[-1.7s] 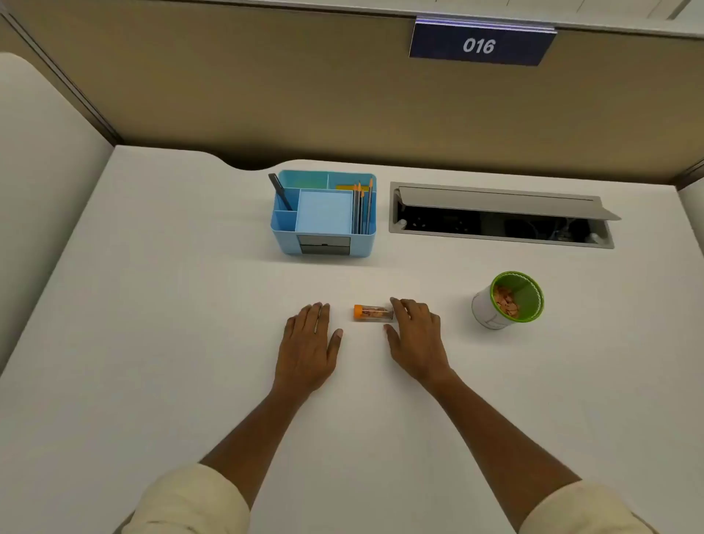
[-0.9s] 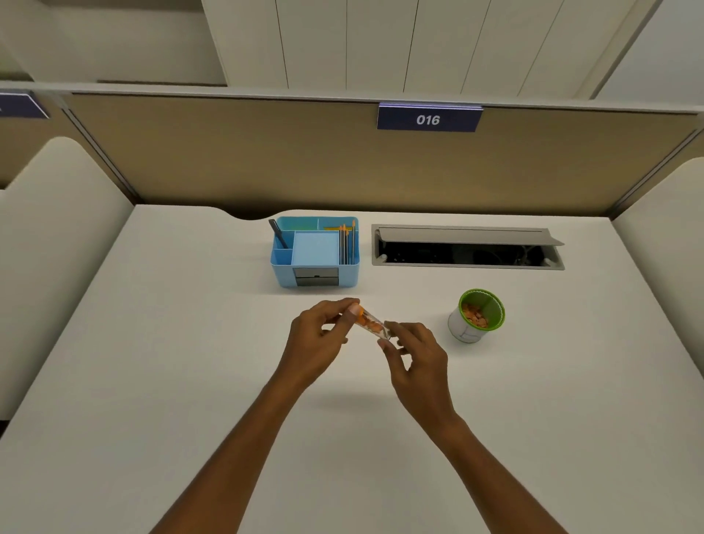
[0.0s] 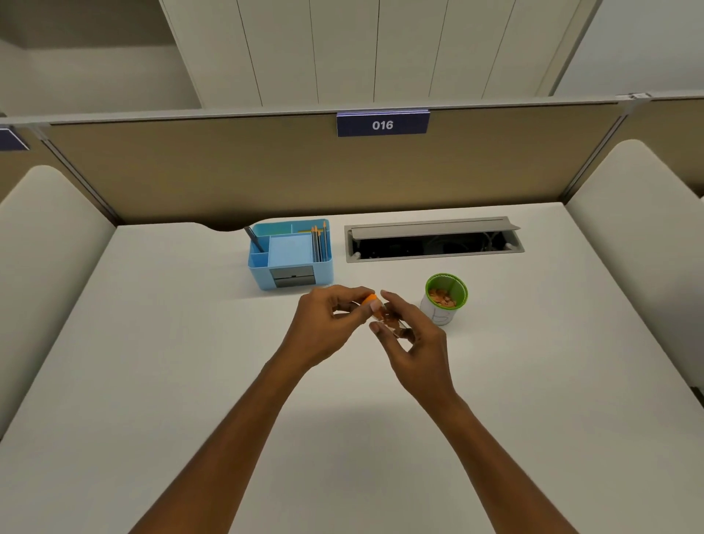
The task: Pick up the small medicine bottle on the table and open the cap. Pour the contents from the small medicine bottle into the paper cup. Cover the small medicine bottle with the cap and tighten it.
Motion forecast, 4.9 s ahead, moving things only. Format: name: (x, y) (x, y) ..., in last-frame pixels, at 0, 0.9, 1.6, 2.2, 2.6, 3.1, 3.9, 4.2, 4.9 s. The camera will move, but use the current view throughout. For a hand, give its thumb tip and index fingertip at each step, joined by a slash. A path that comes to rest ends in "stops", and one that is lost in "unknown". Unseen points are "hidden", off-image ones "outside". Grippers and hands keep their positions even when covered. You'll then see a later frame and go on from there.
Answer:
small clear medicine bottle: (385, 315) hidden hidden (403, 318) (440, 281) (467, 286) (464, 288) (462, 277) (335, 292)
orange bottle cap: (372, 301) hidden hidden (386, 306) (367, 293) (349, 301) (345, 300) (339, 293) (299, 295)
left hand: (373, 300)/(372, 288) (400, 309)/(400, 302) (401, 318)/(404, 321) (379, 297)/(393, 301) (358, 286)/(365, 282) (340, 299)/(346, 291) (337, 298)/(341, 287) (332, 291)/(337, 281) (290, 299)/(297, 280)
right hand: (376, 323)/(384, 292) (397, 322)/(395, 295) (395, 333)/(388, 315) (402, 328)/(400, 311) (441, 289)/(436, 274) (466, 285)/(478, 263) (466, 293)/(470, 279) (463, 288)/(469, 275) (349, 305)/(347, 278)

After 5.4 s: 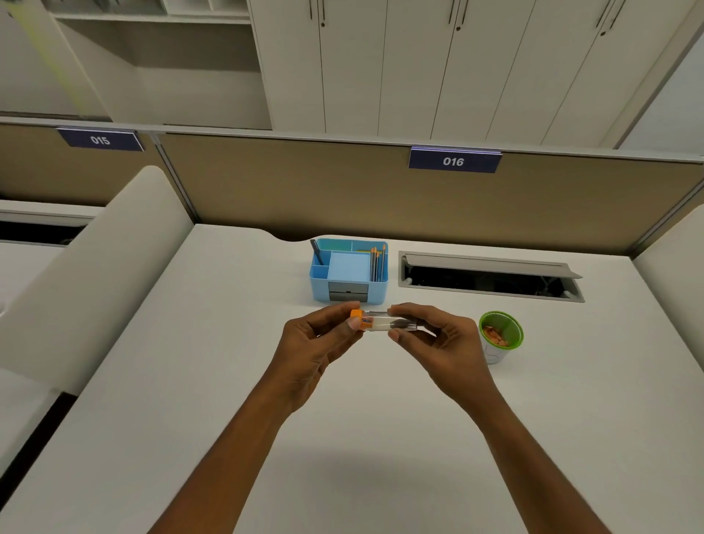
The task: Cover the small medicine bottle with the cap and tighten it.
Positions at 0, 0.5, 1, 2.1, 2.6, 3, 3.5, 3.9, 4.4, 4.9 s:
small clear medicine bottle: (386, 322) (383, 326) (386, 322) (384, 312) (387, 302) (384, 307) (386, 316) (386, 314) (380, 298) (378, 272)
orange bottle cap: (359, 319) (358, 328) (364, 322) (366, 308) (363, 303) (362, 306) (367, 313) (366, 313) (357, 297) (360, 267)
left hand: (355, 322)/(360, 305) (352, 319)/(361, 317) (361, 312)/(367, 316) (366, 304)/(373, 297) (358, 299)/(365, 294) (358, 302)/(365, 295) (367, 314)/(372, 297) (364, 313)/(371, 296) (354, 297)/(358, 284) (339, 282)/(333, 276)
right hand: (395, 333)/(395, 307) (385, 337)/(383, 311) (384, 331)/(385, 307) (393, 297)/(382, 318) (389, 301)/(392, 277) (395, 315)/(392, 294) (400, 310)/(388, 321) (399, 296)/(387, 318) (389, 308)/(392, 285) (389, 280)/(388, 268)

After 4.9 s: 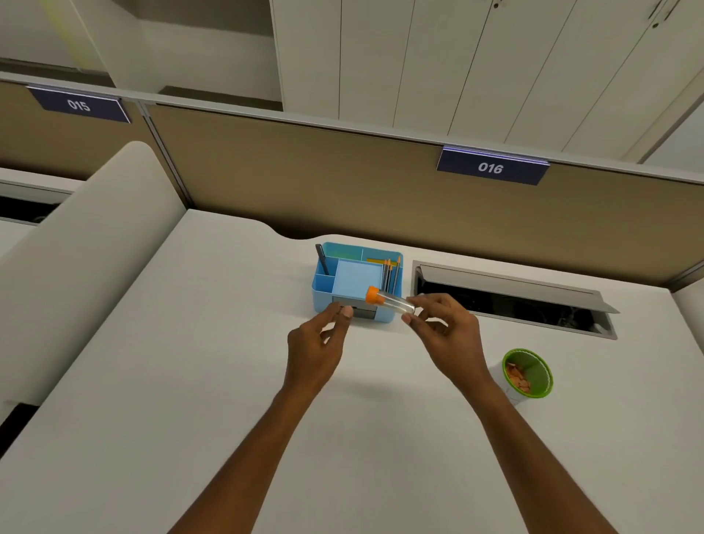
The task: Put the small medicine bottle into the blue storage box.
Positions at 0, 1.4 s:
small clear medicine bottle: (396, 304) (363, 283)
orange bottle cap: (374, 295) (346, 281)
left hand: (348, 313)/(340, 301) (329, 357)/(316, 335)
right hand: (408, 316)/(408, 300) (370, 289)/(375, 277)

